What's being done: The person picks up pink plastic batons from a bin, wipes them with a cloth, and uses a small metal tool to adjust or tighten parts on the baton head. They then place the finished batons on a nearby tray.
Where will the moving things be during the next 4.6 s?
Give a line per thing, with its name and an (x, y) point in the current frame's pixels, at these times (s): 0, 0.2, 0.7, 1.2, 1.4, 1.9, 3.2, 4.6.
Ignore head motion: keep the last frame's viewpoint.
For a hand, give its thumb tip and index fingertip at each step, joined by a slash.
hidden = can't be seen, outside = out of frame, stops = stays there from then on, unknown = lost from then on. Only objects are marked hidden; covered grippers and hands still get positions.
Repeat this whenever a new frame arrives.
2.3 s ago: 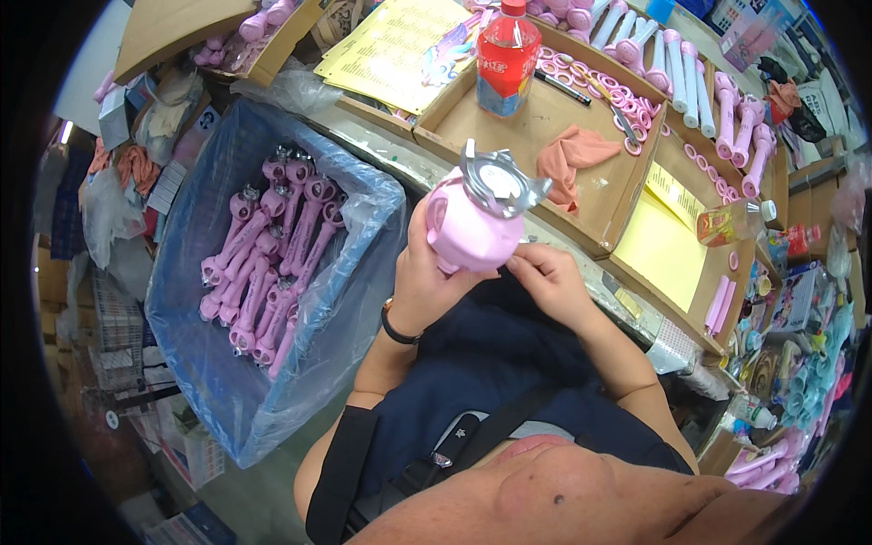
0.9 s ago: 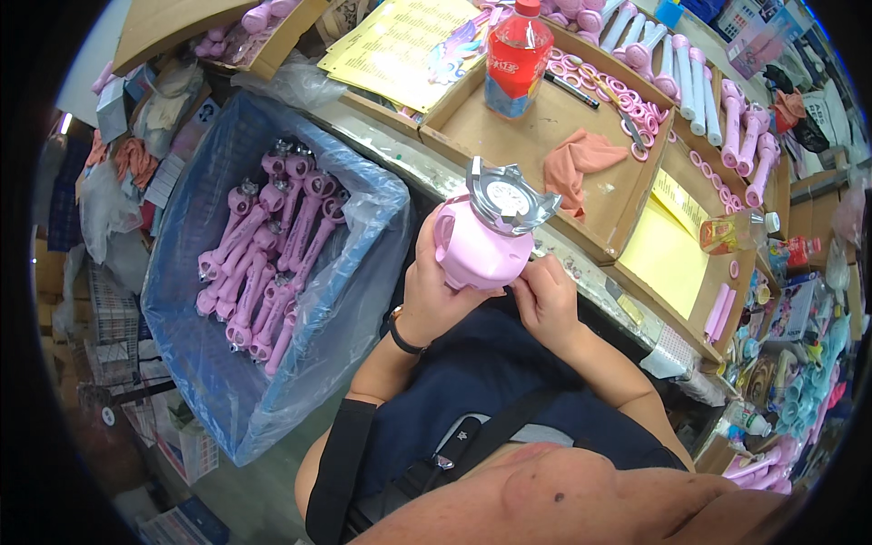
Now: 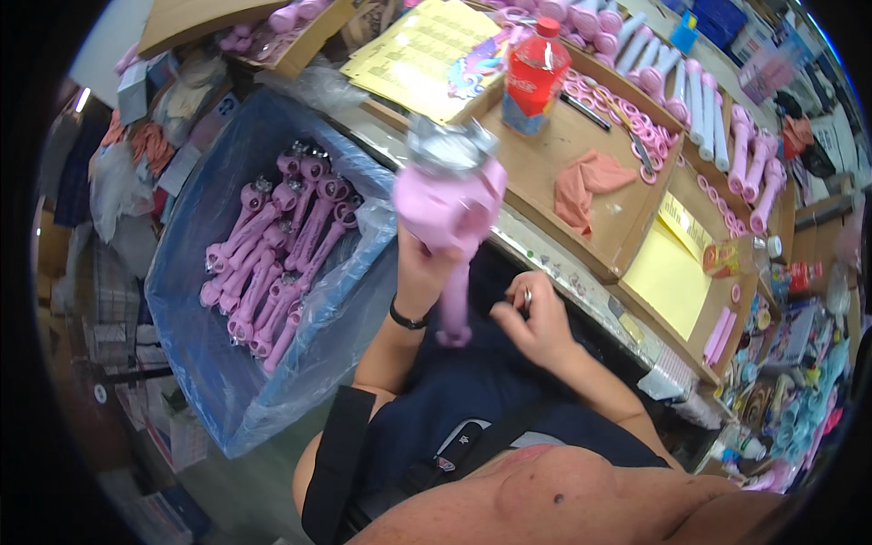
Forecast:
pink baton with silver crown: (451, 238) (455, 216) (485, 227) (480, 232) (480, 231) (481, 225) (454, 249) (447, 263)
small metal screwdriver: (527, 298) (511, 324) (519, 338) (517, 338) (519, 338) (534, 316) (656, 279) (652, 285)
left hand: (458, 249)/(444, 191) (436, 214)/(472, 183) (471, 230)/(492, 191) (497, 252)/(487, 205) (479, 232)/(488, 200) (417, 178)/(390, 150) (390, 225)/(451, 196) (383, 246)/(434, 201)
right hand: (488, 314)/(515, 298) (471, 330)/(505, 315) (478, 343)/(509, 330) (483, 339)/(513, 326) (484, 342)/(513, 328) (502, 335)/(527, 311) (653, 269)/(662, 274) (663, 208)/(665, 211)

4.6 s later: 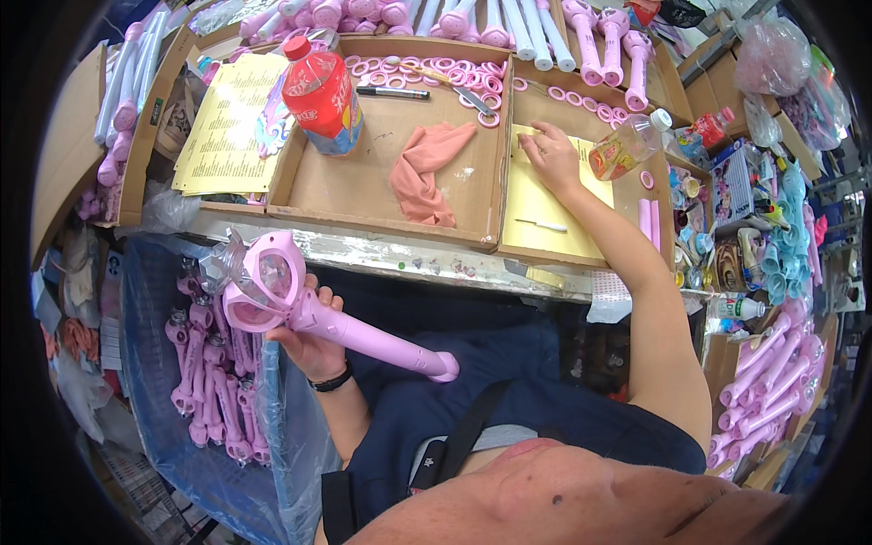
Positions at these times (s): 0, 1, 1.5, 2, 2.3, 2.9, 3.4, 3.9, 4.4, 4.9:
pink baton with silver crown: (327, 322) (333, 311) (338, 316) (337, 317) (336, 317) (340, 324) (306, 342) (325, 211) (321, 251) (340, 235)
clear label with black text: hidden (484, 260) (406, 268) (401, 267) (399, 268) (402, 268) (380, 299) (365, 252) (377, 308) (394, 291)
left hand: (264, 341)/(288, 271) (291, 380)/(268, 304) (306, 392)/(277, 317) (311, 396)/(276, 321) (311, 397)/(277, 322) (329, 404)/(283, 334) (287, 416)/(243, 324) (325, 247)/(324, 225) (323, 281)/(368, 238) (350, 259)/(342, 241)
right hand: (524, 140)/(529, 141) (507, 237)/(519, 231) (430, 261)/(442, 256) (425, 255)/(434, 251) (424, 260)/(433, 253) (415, 263)/(430, 247) (445, 272)/(442, 219) (394, 315)/(393, 275) (413, 364)/(397, 324) (411, 330)/(414, 295)

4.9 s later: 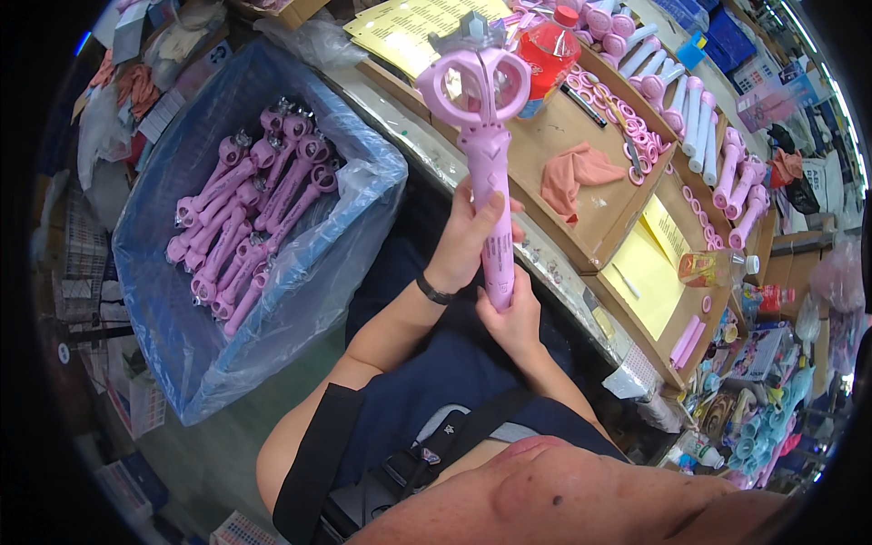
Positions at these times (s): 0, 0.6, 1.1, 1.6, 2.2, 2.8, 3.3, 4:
pink baton with silver crown: (489, 174) (467, 204) (459, 215) (470, 201) (453, 211) (811, 235) (774, 228) (769, 235)
clear label with black text: (499, 251) (493, 284) (469, 279) hidden hidden hidden hidden hidden
left hand: (496, 199)/(492, 180) (388, 169)/(479, 137) (400, 171)/(472, 152) (413, 164)/(465, 152) (428, 169)/(438, 155) (514, 276)/(528, 251) (380, 279)/(381, 265) (383, 282)/(383, 269)
right hand: (480, 292)/(502, 265) (480, 330)/(489, 299) (503, 338)/(476, 310) (501, 318)/(493, 294) (518, 311)/(496, 298) (777, 276)/(770, 274) (758, 237)/(753, 242) (734, 222)/(749, 223)

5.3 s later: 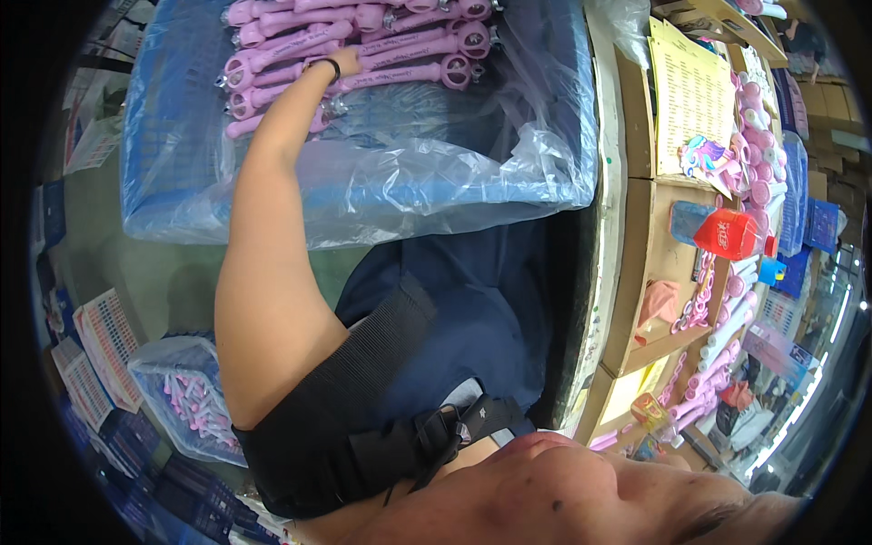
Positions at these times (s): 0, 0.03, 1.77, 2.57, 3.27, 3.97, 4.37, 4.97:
pink baton with silver crown: (282, 52) (282, 52) outside (604, 297) (627, 290) (620, 273) (618, 306) (619, 279)
salmon cloth: (659, 302) (659, 302) (659, 302) (677, 361) (603, 367) (583, 337) (658, 345) (599, 358)
left hand: (363, 66)/(355, 62) (369, 55)/(360, 53) (246, 109)/(274, 54) (555, 366)/(574, 343) (562, 350)/(587, 318) (579, 335)/(592, 307) (566, 357)/(583, 320) (628, 340)/(648, 275)
right hand: (536, 464)/(535, 459) (537, 468)/(535, 464) (690, 341)/(709, 332) (662, 334)/(666, 334) (603, 343)/(606, 325) (600, 350)/(625, 340) (693, 351)/(680, 326) (615, 329)/(627, 304)

